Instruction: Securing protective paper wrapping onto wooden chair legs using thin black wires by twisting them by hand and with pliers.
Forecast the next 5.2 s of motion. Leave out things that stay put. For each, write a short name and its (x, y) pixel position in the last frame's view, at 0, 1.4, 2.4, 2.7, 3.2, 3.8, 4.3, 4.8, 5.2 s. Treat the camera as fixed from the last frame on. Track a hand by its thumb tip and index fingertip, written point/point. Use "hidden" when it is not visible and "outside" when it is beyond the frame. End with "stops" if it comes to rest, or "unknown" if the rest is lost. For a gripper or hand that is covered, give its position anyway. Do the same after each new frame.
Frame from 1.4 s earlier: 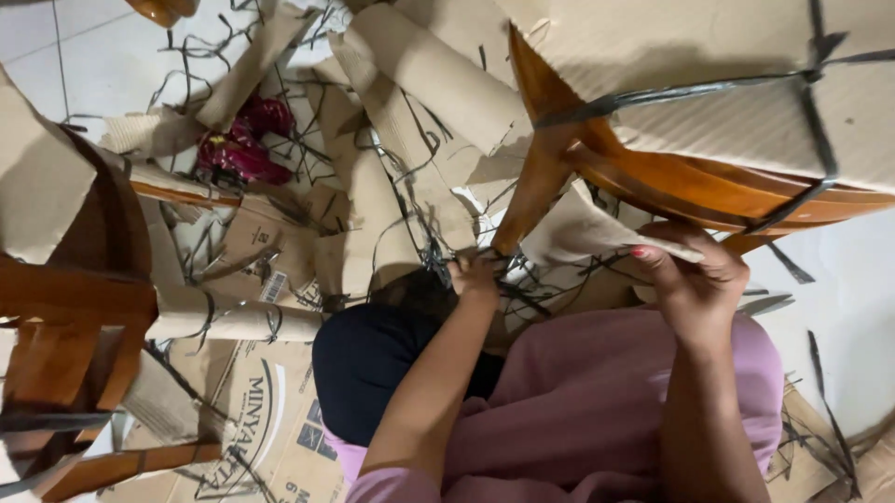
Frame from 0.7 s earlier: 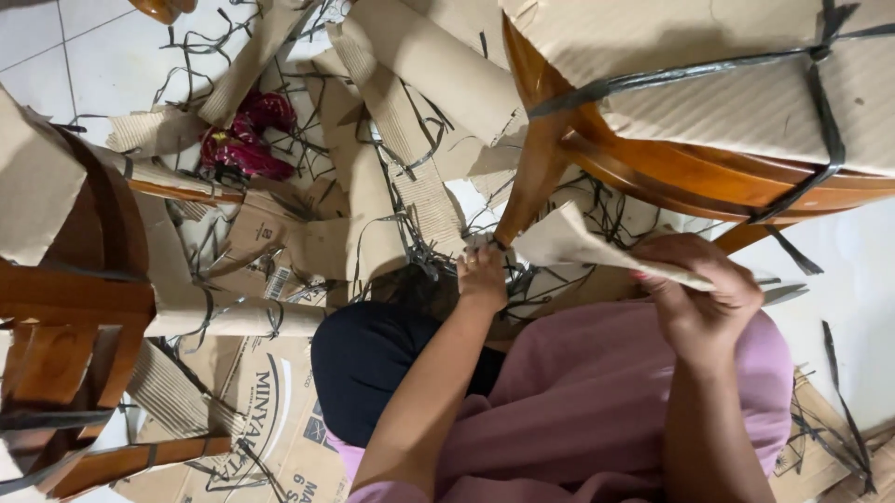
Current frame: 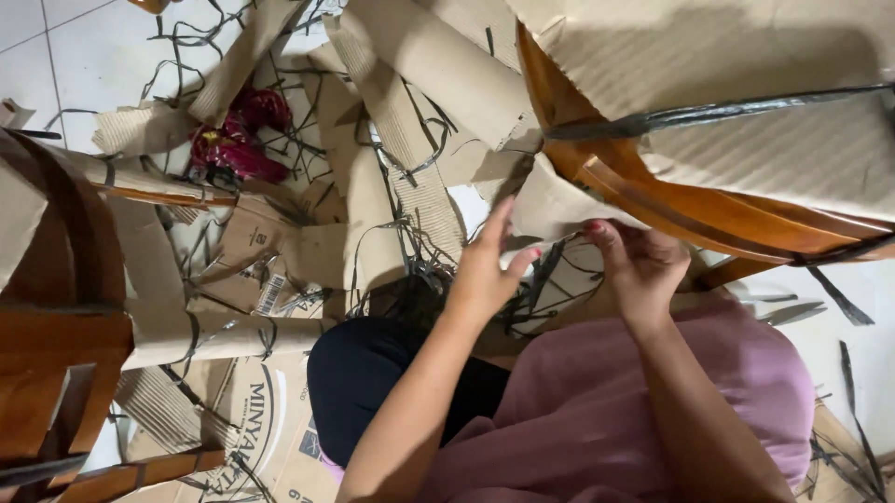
brown corrugated paper wrap: (557, 207) (537, 206) stops
left hand: (535, 256)/(508, 201) (537, 252)/(515, 239) (505, 247)/(505, 236) (494, 258)/(450, 217) (522, 269)/(523, 260) (523, 274)/(530, 272) (528, 275)/(531, 269) stops
right hand: (596, 225)/(602, 221) (542, 281)/(542, 274) (547, 290)/(547, 293) (532, 292)/(532, 292) (528, 279)/(526, 271) (540, 272)/(532, 261) stops

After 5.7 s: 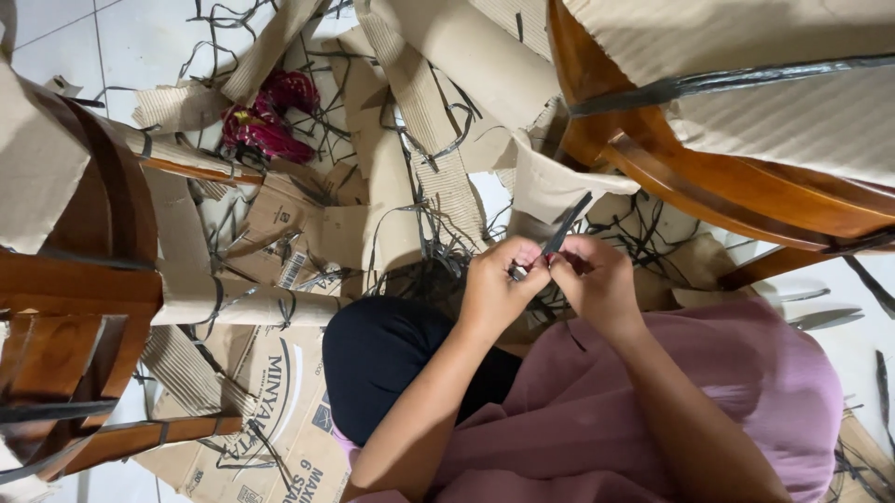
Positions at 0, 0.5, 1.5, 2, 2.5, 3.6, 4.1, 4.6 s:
black plastic tie strip: (557, 240) (552, 241) (560, 286) (562, 275) (518, 268) (553, 265) (535, 256) (532, 240)
left hand: (545, 263)/(542, 260) (514, 234)/(516, 226) (536, 301)/(526, 306) (511, 261)/(527, 261) (484, 232)/(487, 239) (550, 256)/(557, 240) (529, 242)/(543, 252) (569, 271)/(563, 252)
right hand: (558, 260)/(561, 259) (572, 242)/(572, 248) (584, 258)/(603, 304) (604, 255)/(618, 293) (563, 255)/(589, 294) (577, 278)/(573, 285) (576, 244)/(576, 252) (587, 243)/(585, 248)

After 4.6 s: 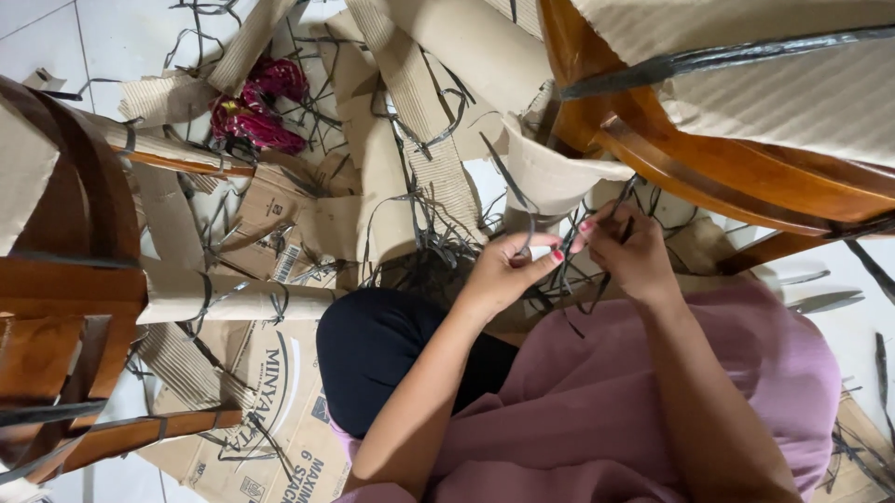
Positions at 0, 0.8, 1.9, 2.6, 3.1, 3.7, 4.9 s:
black plastic tie strip: (529, 224) (516, 247) (412, 356) (438, 439) (464, 426) (560, 476) (757, 389)
metal scissors with black handles: (819, 302) (819, 302) hidden hidden hidden hidden (892, 315)
left hand: (566, 254)/(561, 235) (532, 262)/(529, 259) (401, 378)/(415, 377) (439, 451)/(471, 452) (503, 434)/(517, 424) (624, 488)/(624, 487) (822, 431)/(820, 427)
right hand: (585, 225)/(583, 230) (572, 247)/(576, 218) (462, 332)/(457, 312) (499, 407)/(497, 396) (530, 424)/(522, 411) (639, 499)/(641, 499) (751, 320)/(737, 343)

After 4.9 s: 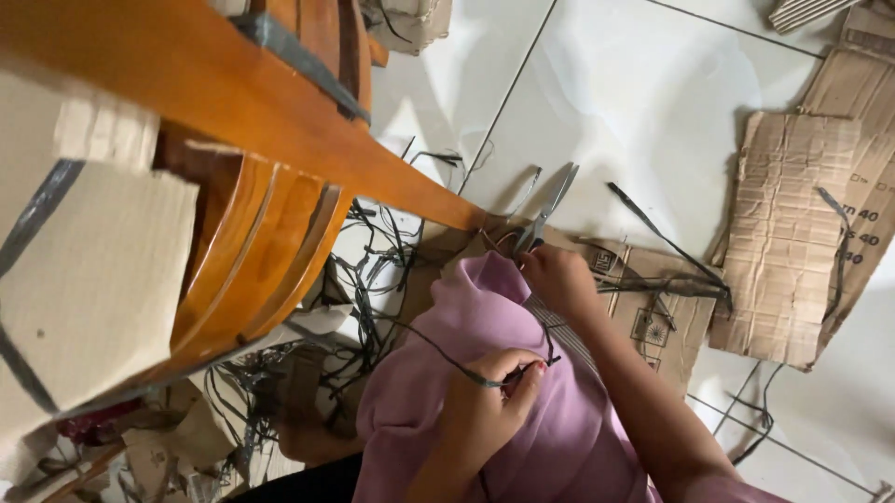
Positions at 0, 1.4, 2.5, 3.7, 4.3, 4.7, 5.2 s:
brown corrugated paper wrap: (301, 328) (301, 328) (301, 328) (221, 346) (228, 326) stops
black plastic tie strip: (473, 374) outside (220, 449) (354, 340) hidden hidden hidden
metal scissors with black handles: (540, 221) outside (371, 363) hidden hidden hidden hidden
left hand: (537, 368)/(541, 361) outside (239, 416)/(252, 400) (247, 389)/(221, 354) (269, 333)/(217, 326) (272, 325)/(228, 324) (278, 320)/(242, 328)
right hand: (526, 255)/(533, 279) outside (391, 378)/(398, 354) (378, 323)/(358, 318) (396, 244)/(405, 250) (423, 246)/(430, 249) (280, 293)/(285, 301)

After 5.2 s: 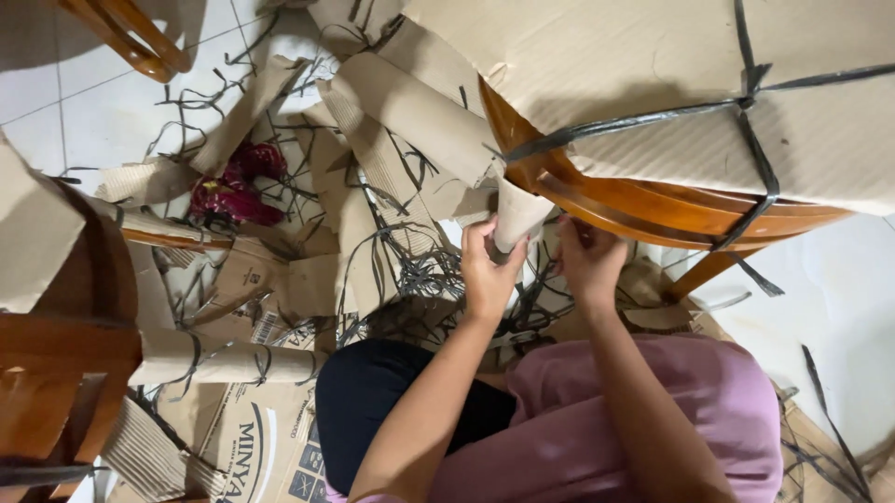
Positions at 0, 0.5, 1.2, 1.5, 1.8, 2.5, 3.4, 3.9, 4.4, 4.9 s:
brown corrugated paper wrap: (519, 215) (517, 225) (511, 209) (508, 217) (501, 220) stops
black plastic tie strip: hidden hidden hidden (515, 231) (517, 229) (502, 237) (518, 279) (482, 266) hidden hidden
black plastic tie strip: hidden hidden hidden hidden hidden hidden hidden hidden (508, 277) (526, 298)
left hand: (524, 242)/(494, 227) (490, 215)/(487, 200) (482, 195)/(494, 187) (503, 216)/(499, 208) (510, 220)/(507, 221) (519, 230)/(518, 232) (517, 283)/(518, 276) (488, 265)/(489, 256) (491, 272)/(493, 262) (510, 298)/(517, 292)
right hand: (569, 223)/(559, 232) (561, 210)/(540, 225) (556, 216)/(540, 210) (550, 227)/(549, 211) (536, 237)/(531, 232) (505, 231)/(506, 220) (529, 284)/(525, 272) (489, 296)/(499, 298) (530, 299)/(526, 295) (548, 278)/(546, 290)

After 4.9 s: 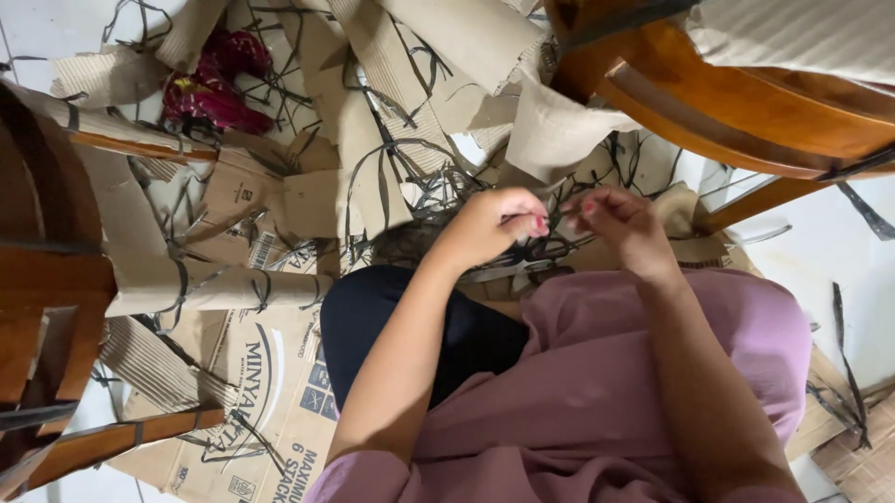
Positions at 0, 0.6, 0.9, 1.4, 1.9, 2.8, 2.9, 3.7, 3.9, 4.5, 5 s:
brown corrugated paper wrap: (554, 133) (554, 133) (554, 133) (554, 133) (554, 133) (583, 114) (580, 116) (553, 136) (555, 119) stops
black plastic tie strip: (557, 224) (550, 218) (560, 213) (558, 196) (532, 188) hidden hidden hidden (520, 62) (508, 123) (550, 149)
left hand: (540, 223)/(547, 216) (535, 209)/(538, 197) (555, 214)/(558, 200) (552, 209)/(554, 200) (521, 205)/(517, 191) (560, 160)/(523, 142) (563, 157)/(525, 140) (537, 92)/(544, 57) (540, 87)/(546, 62) (501, 123)/(509, 107) (526, 128)/(535, 123)
right hand: (584, 201)/(580, 215) (561, 230)/(562, 230) (563, 221)/(567, 213) (580, 198)/(584, 189) (579, 210)/(575, 201) (605, 140)/(598, 157) (601, 133)/(589, 138) (599, 132)/(586, 143) (603, 136)/(586, 153) (609, 143)/(621, 137) (554, 153)/(554, 129)

